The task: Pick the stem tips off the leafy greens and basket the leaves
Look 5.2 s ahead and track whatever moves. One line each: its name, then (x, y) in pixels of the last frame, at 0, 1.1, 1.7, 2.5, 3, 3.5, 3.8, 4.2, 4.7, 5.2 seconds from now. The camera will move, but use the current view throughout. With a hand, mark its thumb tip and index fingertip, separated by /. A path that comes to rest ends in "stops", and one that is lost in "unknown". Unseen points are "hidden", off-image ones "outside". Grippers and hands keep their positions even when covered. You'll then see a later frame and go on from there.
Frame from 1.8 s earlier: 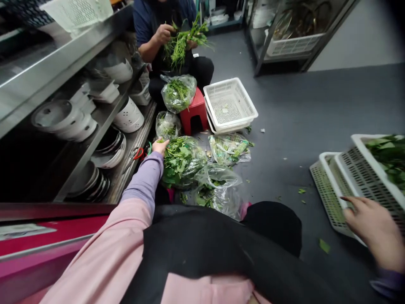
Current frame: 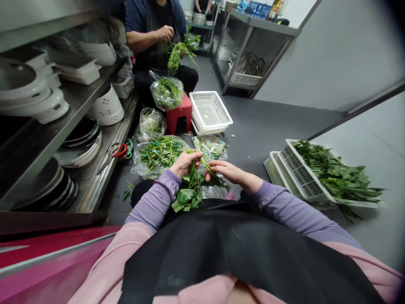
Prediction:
bunch of leafy greens: (192, 183) (190, 172) (197, 178) (200, 177) (197, 174) (198, 173) (203, 174) (173, 161) (200, 178) (199, 177)
left hand: (204, 154)/(199, 156) (185, 136)/(187, 144) (200, 149)/(198, 149) (198, 149)/(197, 148) (203, 150)/(199, 151) (203, 153)/(200, 154) (205, 156)/(202, 155) (164, 132)/(162, 131) (198, 142)/(205, 141) (202, 148)/(204, 145)
right hand: (209, 170)/(205, 174) (202, 161)/(202, 161) (199, 162)/(200, 159) (211, 153)/(210, 155) (204, 162)/(204, 167) unknown

